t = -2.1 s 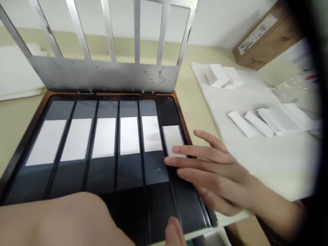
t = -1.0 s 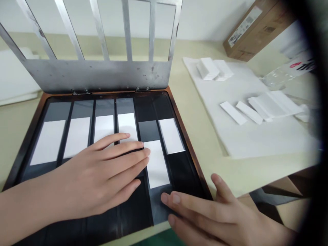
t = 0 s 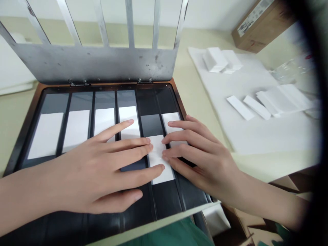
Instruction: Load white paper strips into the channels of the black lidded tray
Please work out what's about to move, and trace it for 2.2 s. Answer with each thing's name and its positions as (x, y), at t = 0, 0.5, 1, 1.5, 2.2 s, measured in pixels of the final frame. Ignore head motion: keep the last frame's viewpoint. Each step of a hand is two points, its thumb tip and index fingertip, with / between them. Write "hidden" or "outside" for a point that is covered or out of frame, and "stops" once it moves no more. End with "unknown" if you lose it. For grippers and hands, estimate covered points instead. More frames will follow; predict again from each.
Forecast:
left hand: (140, 188)/(158, 171) (143, 191)/(159, 166) (144, 189)/(160, 165) (143, 188)/(158, 160) (158, 213)/(169, 195)
right hand: (171, 155)/(169, 159) (192, 148)/(183, 148) (179, 199)/(163, 184) (181, 188)/(163, 166) (185, 180)/(163, 165)

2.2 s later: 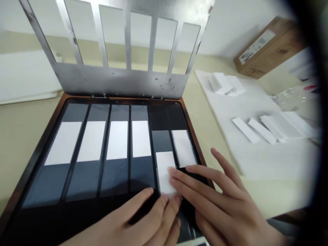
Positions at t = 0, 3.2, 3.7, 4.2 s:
white paper strip with clear film: (167, 174) (177, 179) (177, 179) (173, 176)
left hand: (165, 237)/(176, 216) outside/(188, 228) outside/(187, 228) outside/(184, 224)

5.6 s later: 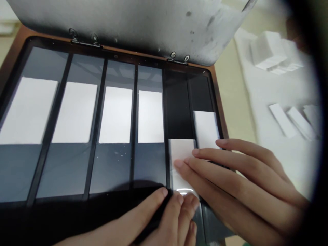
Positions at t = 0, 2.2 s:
white paper strip with clear film: (183, 167) (192, 170)
left hand: (171, 245)/(194, 222) (164, 225)/(189, 215)

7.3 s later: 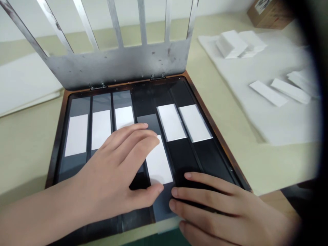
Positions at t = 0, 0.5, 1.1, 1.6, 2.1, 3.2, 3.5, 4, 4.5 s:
left hand: (154, 174)/(158, 143) (154, 175)/(159, 144) (153, 175)/(158, 144) (154, 178)/(158, 146) (125, 187)/(145, 154) (127, 177)/(149, 155) (131, 182)/(150, 156) (130, 182)/(151, 155) (130, 192)/(155, 167)
right hand: (190, 236)/(177, 226) (188, 236)/(177, 227) (191, 238)/(177, 227) (192, 238)/(178, 229) (192, 234)/(176, 227) (196, 224)/(175, 223) (194, 200)/(184, 202) (167, 156)/(166, 161) (168, 159)/(166, 165)

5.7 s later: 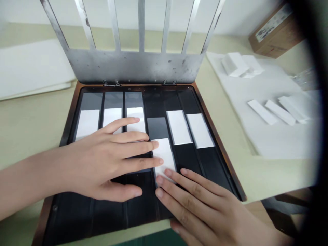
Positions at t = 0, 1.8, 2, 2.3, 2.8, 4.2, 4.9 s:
left hand: (141, 188)/(162, 164) (145, 189)/(161, 160) (146, 187)/(162, 159) (148, 184)/(163, 159) (146, 186)/(160, 160) (162, 224)/(177, 197) (166, 218)/(184, 202)
right hand: (173, 218)/(158, 193) (187, 217)/(176, 187) unknown

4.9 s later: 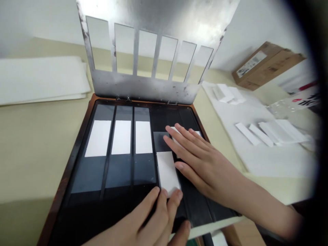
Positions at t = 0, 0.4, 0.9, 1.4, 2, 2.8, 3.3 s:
left hand: (168, 234)/(186, 217) (165, 245)/(189, 221) outside/(190, 223) outside/(191, 223) outside/(186, 221) unknown
right hand: (179, 163)/(165, 141) (168, 157)/(162, 149) (172, 158)/(169, 160) (181, 175)/(166, 167) (185, 185)/(167, 171) (184, 191)/(163, 178) (185, 189)/(164, 176)

